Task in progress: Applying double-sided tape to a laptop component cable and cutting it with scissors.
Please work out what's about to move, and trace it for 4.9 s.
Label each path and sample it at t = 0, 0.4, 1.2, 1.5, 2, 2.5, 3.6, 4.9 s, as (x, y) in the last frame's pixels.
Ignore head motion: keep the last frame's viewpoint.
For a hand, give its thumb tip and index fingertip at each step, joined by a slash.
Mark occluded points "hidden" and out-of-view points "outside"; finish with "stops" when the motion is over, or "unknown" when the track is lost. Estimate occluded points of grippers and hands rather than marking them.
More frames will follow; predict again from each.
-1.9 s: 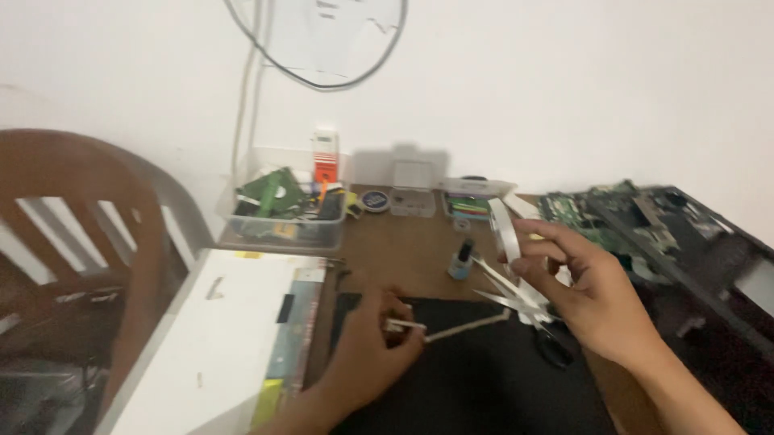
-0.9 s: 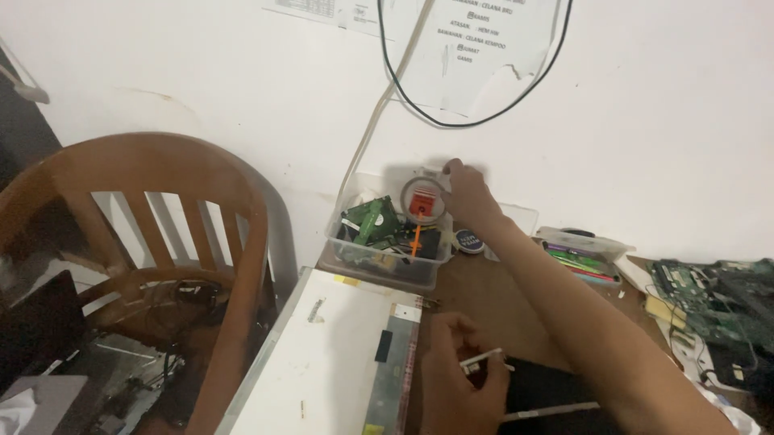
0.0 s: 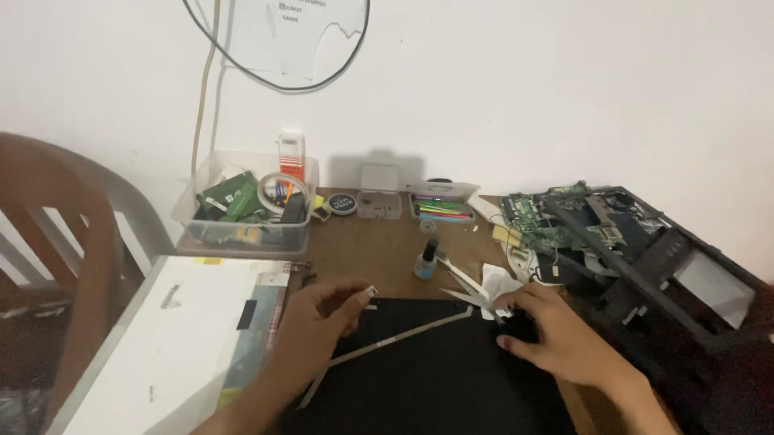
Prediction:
black-handled scissors: (490, 307) (502, 316) (591, 260) (532, 270) (432, 340) (432, 354) (428, 366) (425, 368)
narrow webcam circuit board with white tape: (360, 296) (382, 333) (361, 306) (356, 306) (367, 320) (373, 327) (381, 340) (378, 341)
left hand: (365, 300)/(371, 294) (395, 333)/(402, 319) (368, 310)/(374, 308) (365, 308)/(370, 317) (377, 319)/(382, 337) (383, 324)/(379, 327) (398, 338)/(391, 349) (396, 338)/(387, 351)
right hand: (501, 340)/(497, 304) (514, 351)/(510, 292) (596, 328)/(574, 268) (554, 305)/(504, 265) (444, 389)/(420, 360) (434, 388)/(419, 372) (426, 402)/(411, 383) (434, 397)/(412, 383)

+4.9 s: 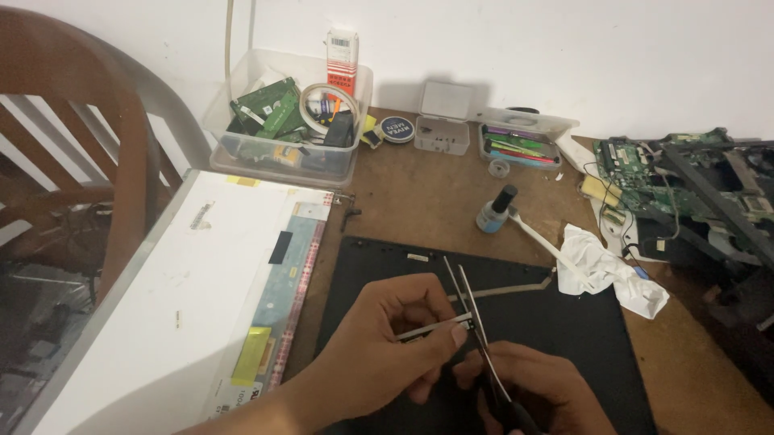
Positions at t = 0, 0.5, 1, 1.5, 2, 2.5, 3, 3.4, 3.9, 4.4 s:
narrow webcam circuit board with white tape: (435, 327) (437, 328) (440, 330) (434, 323) (430, 318) (439, 324) (429, 311) (423, 308) (436, 326) (436, 326)
left hand: (462, 329)/(448, 343) (462, 330)/(446, 345) (464, 332)/(448, 345) (459, 325)/(442, 338) (456, 319)/(439, 333) (463, 328)/(447, 341) (453, 312)/(439, 325) (447, 306)/(431, 321) (463, 326)/(446, 342) (461, 328)/(443, 341)
right hand: (505, 412)/(468, 370) (488, 418)/(464, 374) (483, 399)/(472, 381) (505, 407)/(473, 373) (510, 410)/(468, 371) (518, 411)/(468, 372) (517, 407)/(468, 371) (527, 415)/(469, 382) (521, 414)/(465, 382) (534, 415)/(470, 382)

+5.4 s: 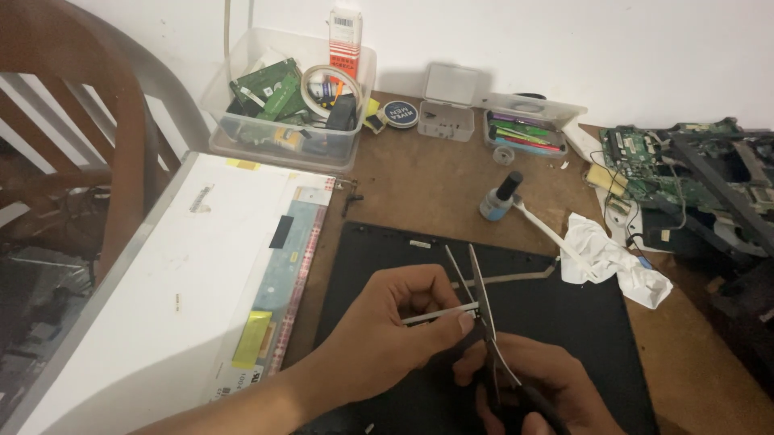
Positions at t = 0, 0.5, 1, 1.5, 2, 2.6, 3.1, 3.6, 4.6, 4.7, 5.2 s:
black-handled scissors: (490, 337) (489, 337) (484, 337) (484, 343) (480, 330) (486, 328) (485, 329) (485, 328) (475, 335) (473, 335) (480, 340)
narrow webcam circuit board with white tape: (440, 315) (438, 312) (450, 270) (447, 273) (441, 278) (442, 302) (440, 304) (437, 303) (436, 275) (433, 277) (440, 273)
left hand: (468, 319)/(451, 332) (466, 316)/(447, 328) (456, 297)/(453, 301) (451, 295)/(456, 306) (455, 296)/(453, 308) (461, 312)/(455, 325) (460, 309)/(451, 327) (458, 309)/(448, 325) (454, 303)/(457, 307) stops
right hand: (528, 402)/(469, 373) (522, 404)/(470, 373) (507, 404)/(470, 365) (516, 405)/(466, 371) (514, 393)/(466, 333) (515, 392)/(454, 333) (511, 392)/(459, 337) (512, 397)/(456, 344) (498, 401)/(464, 370) (497, 402)/(465, 370) (516, 399)/(468, 372)

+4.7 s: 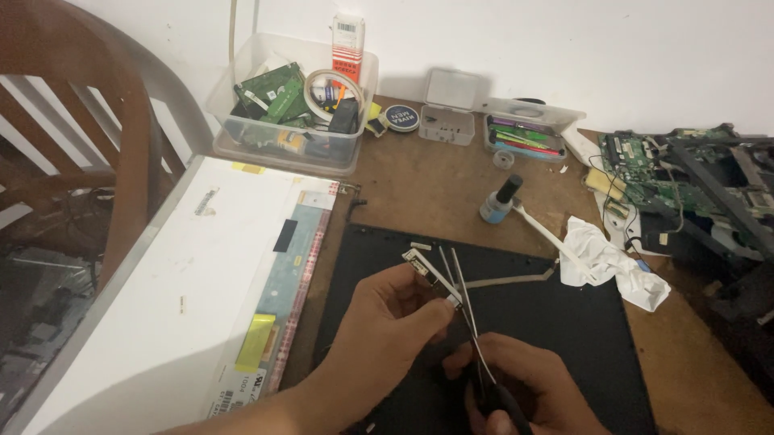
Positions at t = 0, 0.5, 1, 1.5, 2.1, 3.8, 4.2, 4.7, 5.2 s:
black-handled scissors: (473, 335) (479, 339) (474, 341) (604, 308) (561, 339) (484, 372) (489, 373) (490, 367) (495, 364)
narrow webcam circuit board with white tape: (433, 277) (440, 273) (434, 269) (474, 350) (491, 372) (418, 256) (434, 268) (459, 290) (463, 295)
left hand: (453, 302)/(457, 306) (452, 302)/(451, 306) (449, 302)/(448, 302) (481, 392)/(482, 385) (491, 407)/(469, 399) (423, 268)/(421, 277) (437, 278)/(432, 293) (458, 298)/(454, 310) (464, 302)/(461, 318)
right hand: (496, 399)/(464, 369) (515, 397)/(467, 371) (491, 409)/(461, 373) (553, 378)/(549, 328) (513, 393)/(531, 372) (483, 400)/(482, 408) (490, 402)/(487, 413) (486, 414)/(489, 417) (503, 417)/(499, 420)

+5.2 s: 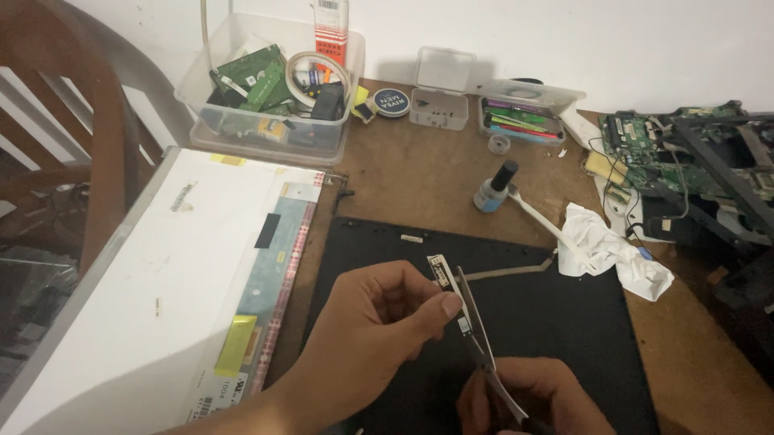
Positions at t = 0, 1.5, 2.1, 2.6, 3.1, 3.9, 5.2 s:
narrow webcam circuit board with white tape: (451, 294) (455, 296) (454, 301) (454, 298) (455, 298) (449, 308) (454, 322)
left hand: (452, 302)/(449, 318) (452, 303)/(450, 320) (449, 306)/(448, 324) (449, 304)/(447, 322) (449, 307)/(447, 324) (438, 293)/(442, 304) (444, 306)/(446, 317)
right hand: (495, 424)/(493, 423) (488, 428)/(490, 421) (495, 419)/(485, 423) stops

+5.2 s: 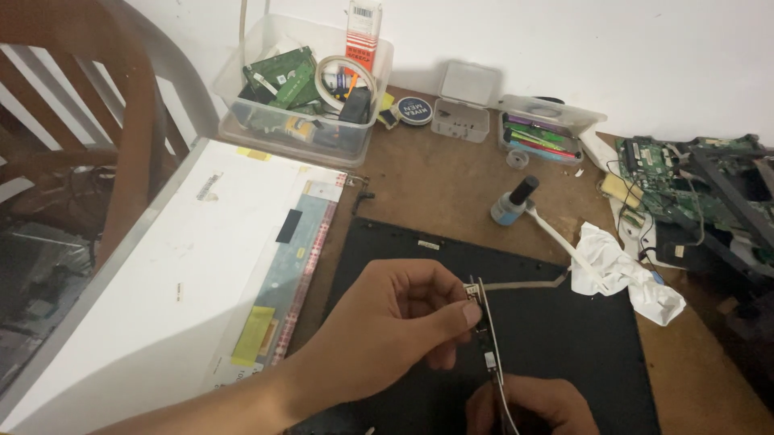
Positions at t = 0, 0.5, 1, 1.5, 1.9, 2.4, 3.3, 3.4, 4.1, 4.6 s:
black-handled scissors: (499, 376) (501, 378) (500, 376) (555, 382) (545, 360) (518, 368) (506, 357) stops
narrow webcam circuit board with white tape: (481, 326) (481, 329) (480, 327) (477, 339) (491, 325) (472, 336) (464, 316) stops
left hand: (474, 310)/(472, 321) (473, 312)/(472, 320) (472, 310)/(470, 320) (474, 320)/(470, 319) (485, 329)/(486, 332) (492, 342)/(497, 337) (479, 314)/(489, 325) stops
right hand: (498, 422)/(490, 428) (502, 432)/(492, 432) outside/(493, 434) (532, 420)/(519, 393) (535, 428)/(513, 406) (495, 420)/(486, 418) (481, 434)/(485, 411) (485, 428)/(485, 410) (486, 413)/(485, 422) (489, 413)/(487, 421)

